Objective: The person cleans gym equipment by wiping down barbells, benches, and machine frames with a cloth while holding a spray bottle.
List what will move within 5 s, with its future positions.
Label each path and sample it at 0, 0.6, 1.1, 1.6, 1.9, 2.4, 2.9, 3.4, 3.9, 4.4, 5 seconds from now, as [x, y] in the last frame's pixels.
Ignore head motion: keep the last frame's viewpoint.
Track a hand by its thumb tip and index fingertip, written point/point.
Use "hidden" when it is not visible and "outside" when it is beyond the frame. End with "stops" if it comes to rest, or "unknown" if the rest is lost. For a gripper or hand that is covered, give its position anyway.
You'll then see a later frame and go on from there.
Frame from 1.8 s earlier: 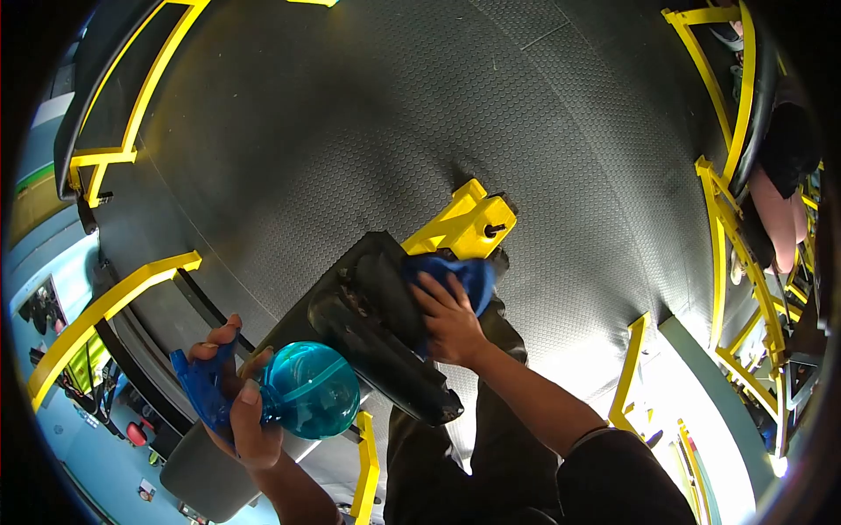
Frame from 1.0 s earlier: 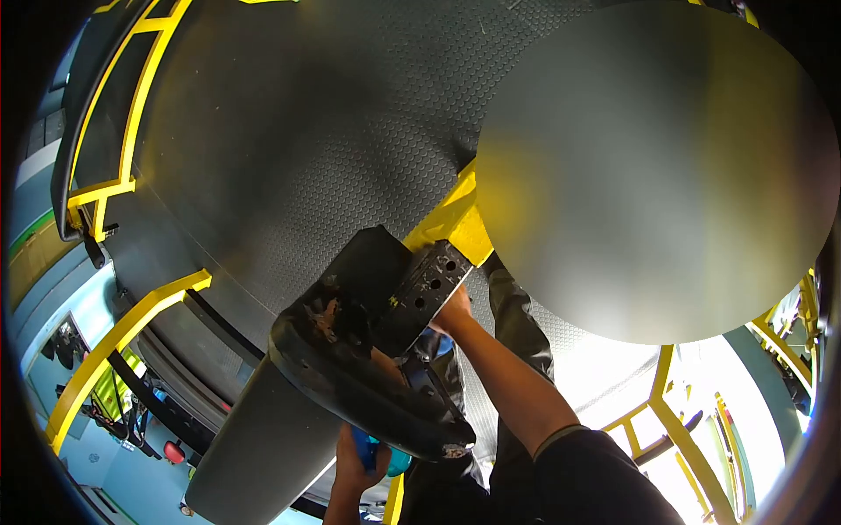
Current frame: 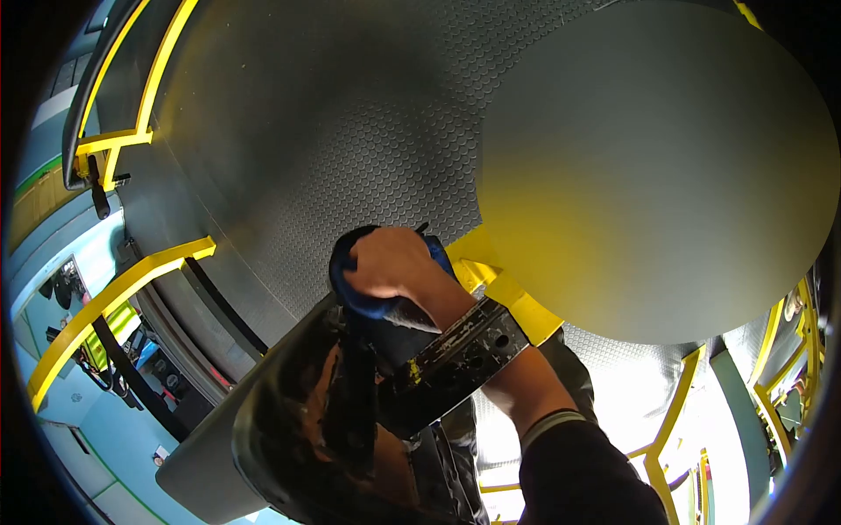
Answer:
teal spray bottle with blue trigger: hidden hidden hidden [385, 505] [359, 521] outside outside outside outside outside outside
blue cleaning cloth: [374, 282] [417, 321] [453, 351] [490, 359] [446, 390] [358, 444] [366, 466] [361, 502] [412, 513] [305, 476] [321, 430]
right hand: [357, 278]/[368, 267] [422, 360]/[414, 332] [431, 358]/[413, 338] [487, 336]/[486, 325] [421, 402]/[423, 394] [326, 449]/[345, 424] [370, 480]/[378, 473] outside outside [318, 488]/[301, 471] [318, 417]/[289, 392]

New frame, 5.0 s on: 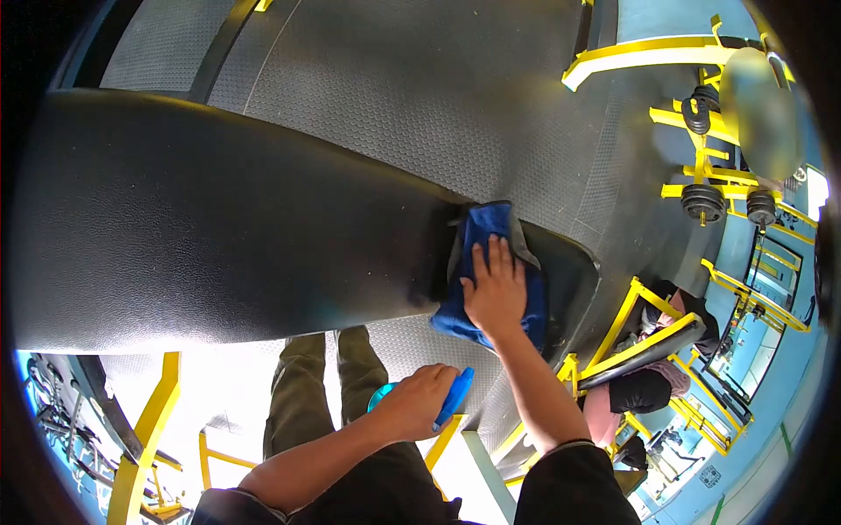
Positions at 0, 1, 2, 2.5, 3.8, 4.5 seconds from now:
teal spray bottle with blue trigger: [410, 400] [384, 422] [322, 440] [330, 414] [323, 416] [316, 427]
blue cleaning cloth: [491, 276] [558, 299] [446, 307] [425, 317] [427, 220] [310, 257]
left hand: [450, 420]/[458, 374] [421, 434]/[433, 404] [348, 440]/[364, 413] [358, 404]/[363, 379] [344, 401]/[342, 368] [334, 416]/[319, 368]
right hand: [472, 266]/[490, 238] [548, 295]/[570, 267] [452, 319]/[444, 315] [434, 314]/[427, 295] [430, 218]/[467, 199] [316, 259]/[332, 206]

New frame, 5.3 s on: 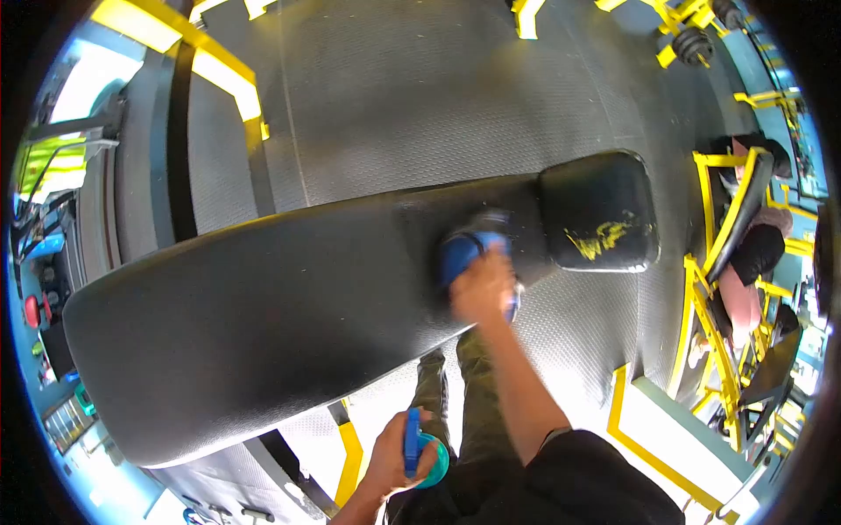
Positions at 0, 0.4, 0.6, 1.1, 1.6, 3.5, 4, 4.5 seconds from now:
teal spray bottle with blue trigger: [423, 457] [397, 459] [385, 454] [384, 466] [372, 487] outside outside outside
blue cleaning cloth: [473, 265] [517, 262] [395, 336] [396, 318] [359, 367] [214, 391] [156, 419] [134, 449]
left hand: [436, 449]/[422, 422] [404, 448]/[392, 423] [382, 443]/[366, 419] [389, 459]/[374, 429] [374, 469]/[349, 438] outside/[213, 514] outside outside/[207, 522]
right hand: [456, 278]/[481, 254] [501, 289]/[513, 272] [403, 349]/[427, 314] [370, 341]/[374, 305] [366, 395]/[345, 355] [239, 442]/[204, 416] [180, 455]/[140, 428] [161, 481]/[136, 468]

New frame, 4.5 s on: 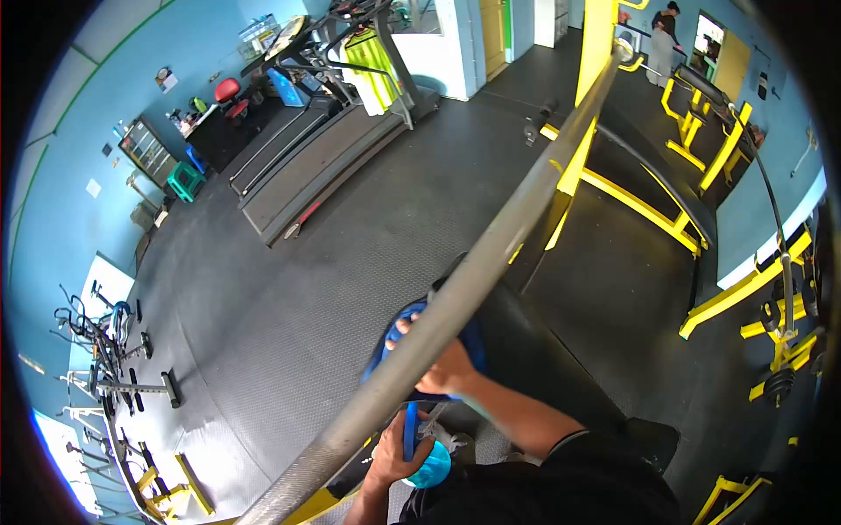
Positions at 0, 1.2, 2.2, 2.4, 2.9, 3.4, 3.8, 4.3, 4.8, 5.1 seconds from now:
teal spray bottle with blue trigger: [423, 457] [433, 490] [499, 488] [499, 491] [431, 516] outside outside outside outside outside
blue cleaning cloth: [423, 344] [463, 290] [630, 428] [592, 479] [541, 433] [391, 387] [437, 367] [457, 436] [471, 486] [416, 425]
left hand: [432, 443]/[423, 418] [433, 473]/[428, 449] [502, 477]/[501, 463] [505, 481]/[502, 470] [439, 503]/[442, 487] [399, 522]/[392, 506] [428, 513]/[415, 500] outside outside outside
right hand: [402, 370]/[396, 347] [461, 257]/[466, 250] [628, 439]/[633, 437] [606, 481]/[606, 480] [541, 436]/[538, 433] [416, 391]/[422, 363] [428, 385]/[413, 371] [382, 302]/[378, 284] [456, 473]/[462, 470] [414, 433]/[427, 430]

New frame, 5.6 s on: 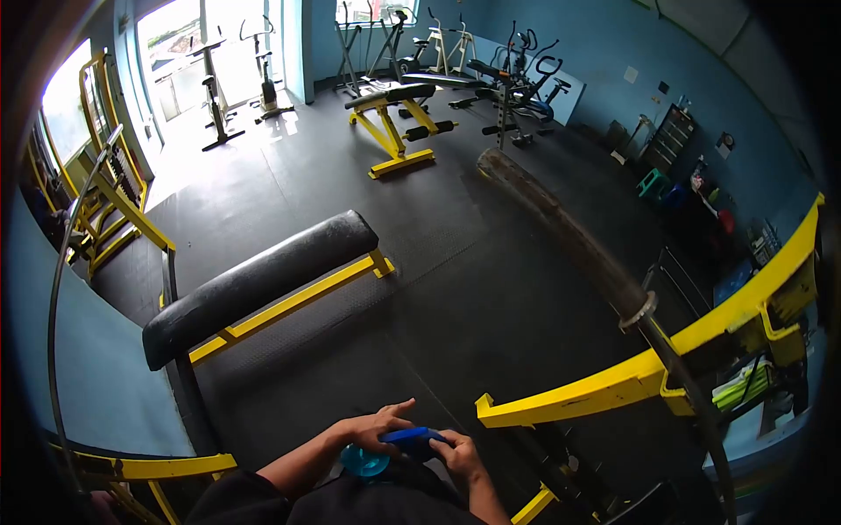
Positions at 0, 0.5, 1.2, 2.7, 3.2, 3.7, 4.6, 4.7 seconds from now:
teal spray bottle with blue trigger: [372, 455] [366, 370] [321, 239] [676, 315] [705, 389] [727, 445] [724, 504] [724, 505]
blue cleaning cloth: [423, 444] [413, 320] [356, 225] [684, 346] [717, 453] [703, 512] hidden hidden
left hand: [398, 456]/[416, 431] [390, 366]/[408, 344] [325, 242]/[337, 235] [674, 322]/[681, 336] [704, 395]/[702, 412] [725, 449]/[723, 463] [722, 509]/[718, 519] [722, 510]/[718, 520]
right hand: [433, 440]/[430, 440] [411, 327]/[412, 321] [353, 229]/[355, 229] [687, 339]/[683, 354] [710, 467]/[720, 463] [697, 499]/[721, 499] unknown

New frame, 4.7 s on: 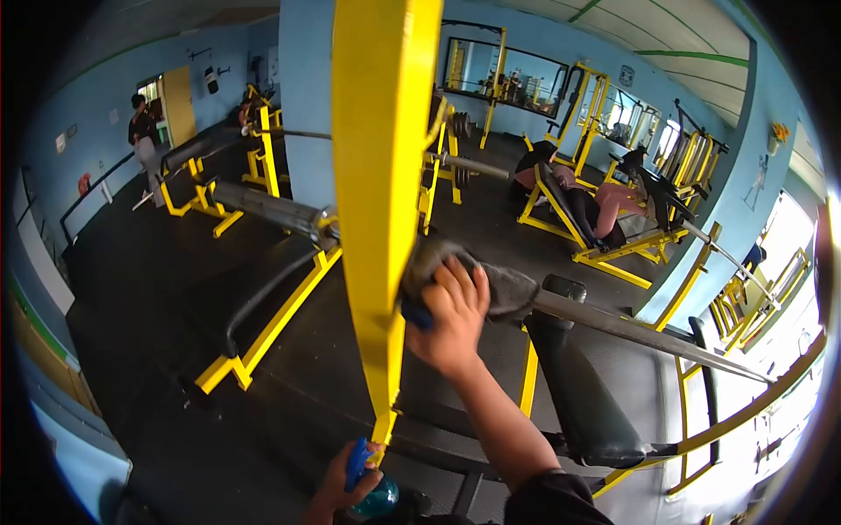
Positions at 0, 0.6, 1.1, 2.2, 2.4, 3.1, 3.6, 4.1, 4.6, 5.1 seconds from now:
teal spray bottle with blue trigger: [372, 491] [239, 409] [265, 405] [253, 349] [255, 348] [251, 383] [252, 380] [249, 365] [250, 348] [259, 350]
blue cleaning cloth: [463, 281] [449, 237] [403, 211] [582, 200] [508, 115] [511, 148] [464, 15] [356, 142] [391, 162] [399, 142]
left hand: [379, 477]/[374, 451] [248, 407]/[256, 383] [279, 399]/[282, 369] [266, 349]/[282, 330] [269, 349]/[286, 330] [264, 374]/[273, 349] [265, 368]/[272, 343] [263, 354]/[272, 328] [267, 341]/[279, 321] [274, 346]/[291, 326]
right hand: [413, 317]/[430, 297] [436, 215]/[443, 194] [488, 197]/[469, 182] [663, 151]/[627, 140] [510, 76]/[537, 94] [524, 135]/[558, 128] [441, 102]/[469, 65] [362, 148]/[360, 93] [386, 169]/[407, 121] [394, 157]/[402, 117]

